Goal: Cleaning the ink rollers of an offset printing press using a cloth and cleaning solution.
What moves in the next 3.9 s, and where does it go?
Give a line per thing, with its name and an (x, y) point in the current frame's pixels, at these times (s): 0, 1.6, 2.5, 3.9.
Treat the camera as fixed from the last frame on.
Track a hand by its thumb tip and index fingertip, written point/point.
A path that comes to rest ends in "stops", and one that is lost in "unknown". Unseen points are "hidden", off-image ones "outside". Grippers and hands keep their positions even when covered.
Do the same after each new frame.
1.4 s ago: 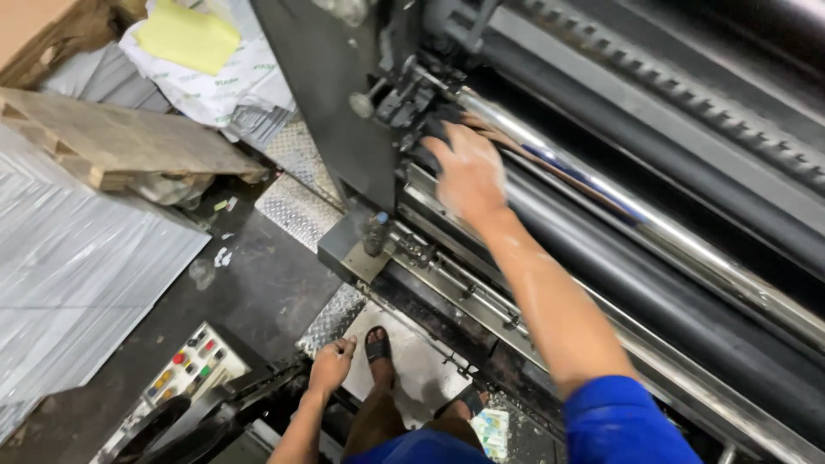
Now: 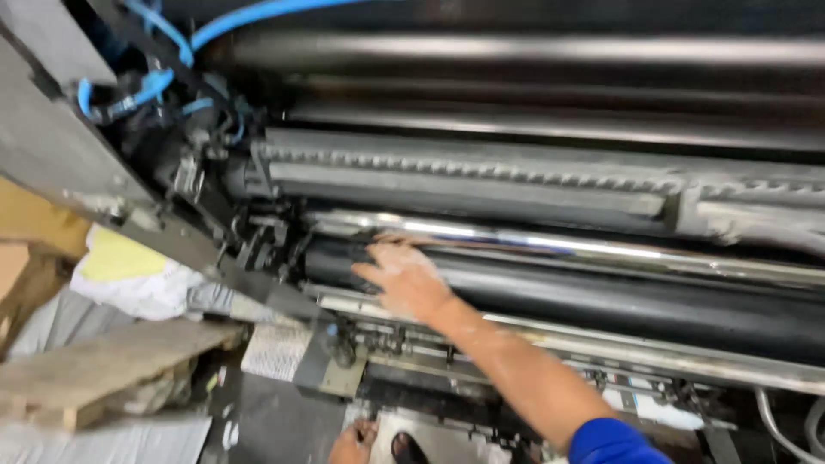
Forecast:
black cleaning cloth: (370, 263) (686, 292) (607, 278) (610, 288)
right hand: (376, 292)/(356, 265) (671, 304)/(681, 299) (593, 308)/(592, 291) (617, 316)/(607, 293)

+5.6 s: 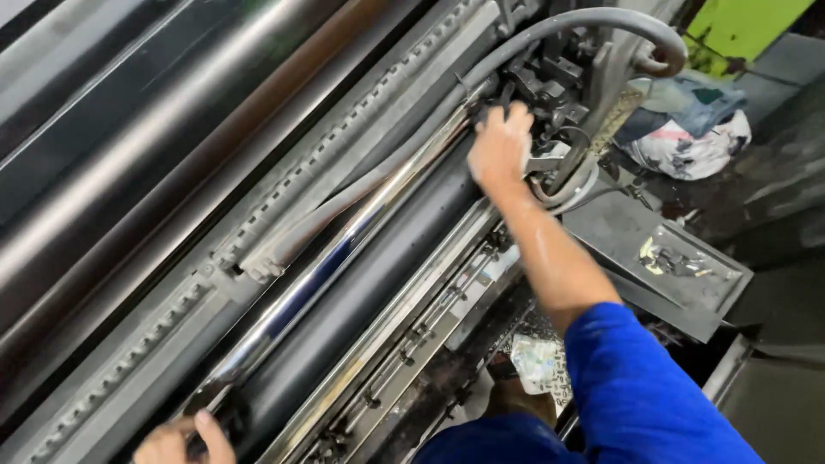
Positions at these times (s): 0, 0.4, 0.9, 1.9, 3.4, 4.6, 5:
black cleaning cloth: (494, 110) (506, 101) (492, 116) (499, 105) (376, 256) (498, 331) (509, 312)
left hand: (200, 414)/(195, 430) (197, 358)/(180, 353) (196, 360)/(183, 347) (185, 377)/(174, 369) (288, 392)/(319, 402) (283, 283)/(249, 279) (285, 293)/(252, 287)
right hand: (476, 133)/(485, 121) (489, 115)/(503, 103) (476, 138)/(488, 126) (484, 126)/(498, 110) (382, 279)/(375, 255) (500, 326)/(492, 317) (515, 300)/(504, 295)

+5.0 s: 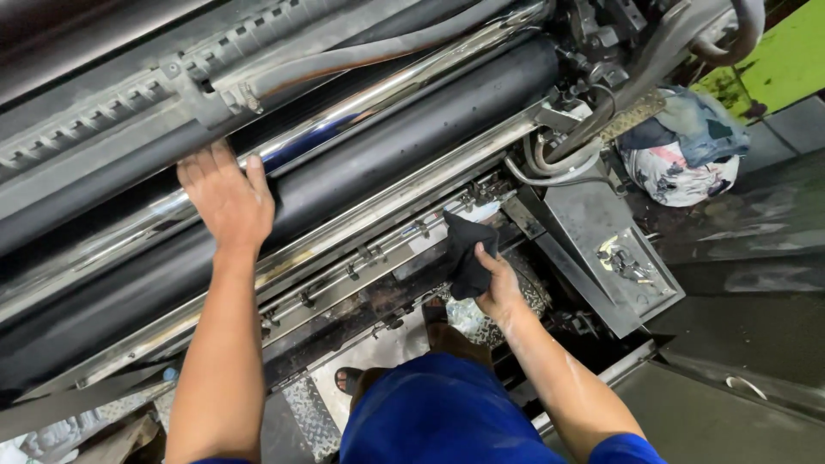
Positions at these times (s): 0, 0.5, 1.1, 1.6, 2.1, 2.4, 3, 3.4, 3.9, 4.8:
black cleaning cloth: (469, 254) (397, 271) (331, 381) (290, 352) (304, 325) (311, 321) (268, 357) (265, 334) (327, 327) (386, 310)
plastic bottle with blue cap: hidden hidden (201, 361) (201, 361) (201, 361) (201, 361) (190, 398) (216, 421) (299, 391) (347, 345)
left hand: (252, 156)/(217, 136) (375, 283)/(339, 239) (309, 374)/(307, 368) (259, 368)/(265, 371) (211, 361)/(181, 379) (212, 350)/(174, 361) (200, 381)/(177, 388) (232, 421)/(216, 398) (314, 404)/(303, 371) (373, 367)/(332, 336)
right hand: (479, 244)/(470, 237) (405, 271)/(390, 258) (320, 369)/(312, 369) (280, 345)/(283, 348) (297, 313)/(301, 318) (303, 307)/(301, 306) (255, 348)/(253, 347) (256, 334)/(253, 329) (318, 320)/(306, 319) (385, 297)/(374, 300)

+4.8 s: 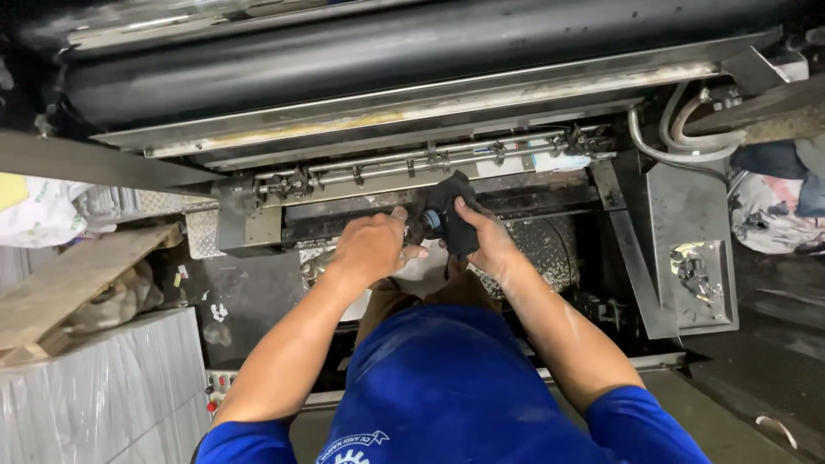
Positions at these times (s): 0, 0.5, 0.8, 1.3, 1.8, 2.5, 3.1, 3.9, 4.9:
black cleaning cloth: (454, 213) (452, 218) (443, 225) (434, 236) (603, 118) (682, 15) outside outside (455, 25)
plastic bottle with blue cap: (406, 228) (393, 243) (347, 242) (339, 235) (392, 232) (359, 219) (359, 223) (322, 235) (365, 216)
left hand: (426, 258)/(394, 215) (420, 268)/(396, 220) (402, 265)/(391, 220) (379, 250)/(384, 217) (417, 253)/(400, 218) (386, 235)/(359, 206) (391, 238)/(366, 203) (357, 242)/(327, 213) (395, 229)/(373, 188)
right hand: (461, 199)/(445, 199) (461, 204)/(443, 203) (448, 211)/(428, 216) (434, 216)/(411, 222) (593, 125)/(602, 113) (672, 43)/(701, 12) (665, 34)/outside (706, 17)/outside (458, 56)/(445, 18)

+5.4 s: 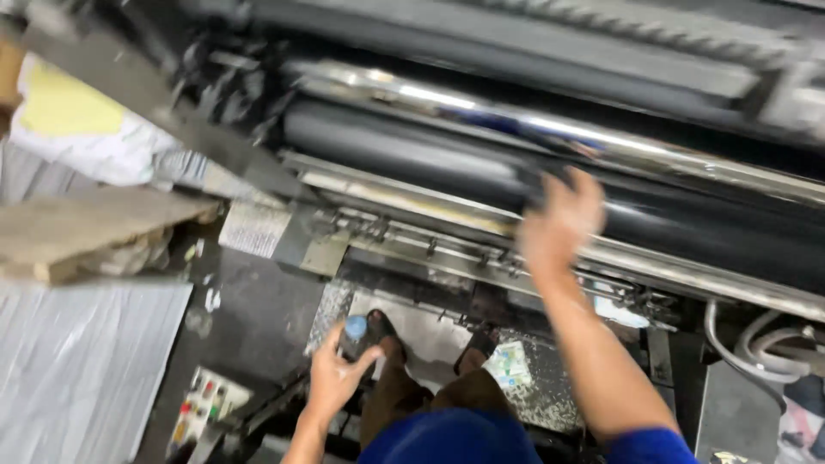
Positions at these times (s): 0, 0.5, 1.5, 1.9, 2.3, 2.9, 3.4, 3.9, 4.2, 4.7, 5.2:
black cleaning cloth: (544, 183) (313, 138) (616, 192) (304, 126) (692, 217) (665, 217) (807, 239) outside (617, 198) (319, 117) (616, 205)
plastic bottle with blue cap: (352, 340) (345, 331) (294, 315) (297, 303) (318, 288) (395, 279) (427, 279) (416, 292) (394, 310) (335, 316) (375, 290)
left hand: (378, 352)/(358, 325) (372, 336)/(350, 305) (322, 316)/(303, 294) (320, 310)/(301, 286) (339, 304)/(322, 276) (416, 296)/(406, 260) (448, 299)/(436, 271) (434, 310)/(422, 283) (412, 326)/(396, 297) (364, 326)/(343, 300) (399, 299)/(378, 270)
right hand: (544, 210)/(549, 178) (345, 149)/(318, 131) (599, 215)/(604, 191) (315, 139)/(305, 119) (687, 240)/(693, 218) (666, 251)/(673, 215) (799, 269)/outside outside (608, 227)/(632, 206) (301, 145)/(299, 135) (620, 239)/(619, 204)

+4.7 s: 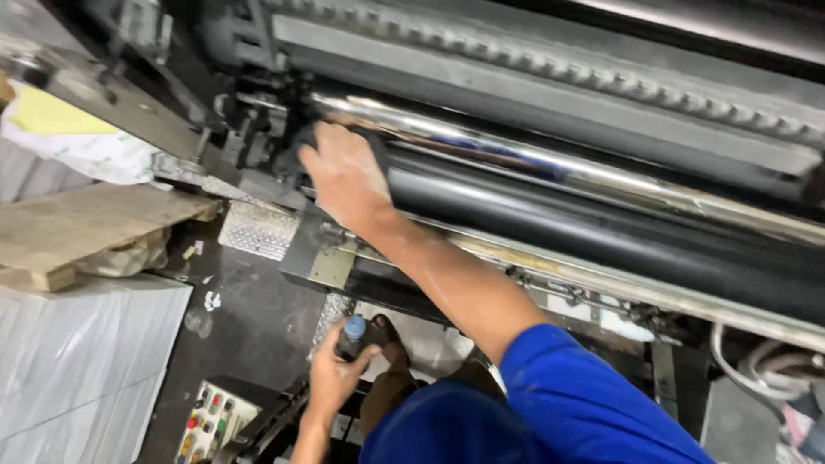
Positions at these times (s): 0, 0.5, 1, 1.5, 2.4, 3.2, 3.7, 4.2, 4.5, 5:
black cleaning cloth: (338, 146) (638, 236) (610, 247) (478, 326) (472, 337) (458, 341) (451, 337) (449, 329) (434, 335) (397, 315)
plastic bottle with blue cap: (351, 340) (393, 316) (398, 341) (437, 381) (450, 369) (383, 380) (385, 384) (368, 379) (370, 384) (353, 387)
left hand: (381, 351)/(358, 324) (417, 325)/(394, 296) (421, 352)/(396, 320) (460, 406)/(436, 355) (480, 392)/(447, 347) (436, 385)/(421, 350) (438, 388)/(421, 358) (417, 376)/(400, 354) (420, 372)/(400, 362) (394, 374)/(381, 360)
right hand: (319, 174)/(317, 164) (640, 270)/(641, 236) (608, 269)/(618, 248) (491, 307)/(468, 284) (485, 342)/(458, 301) (457, 321)/(449, 317) (449, 314)/(441, 309) (448, 313)/(444, 305) (430, 328)/(426, 317) (385, 312)/(380, 306)

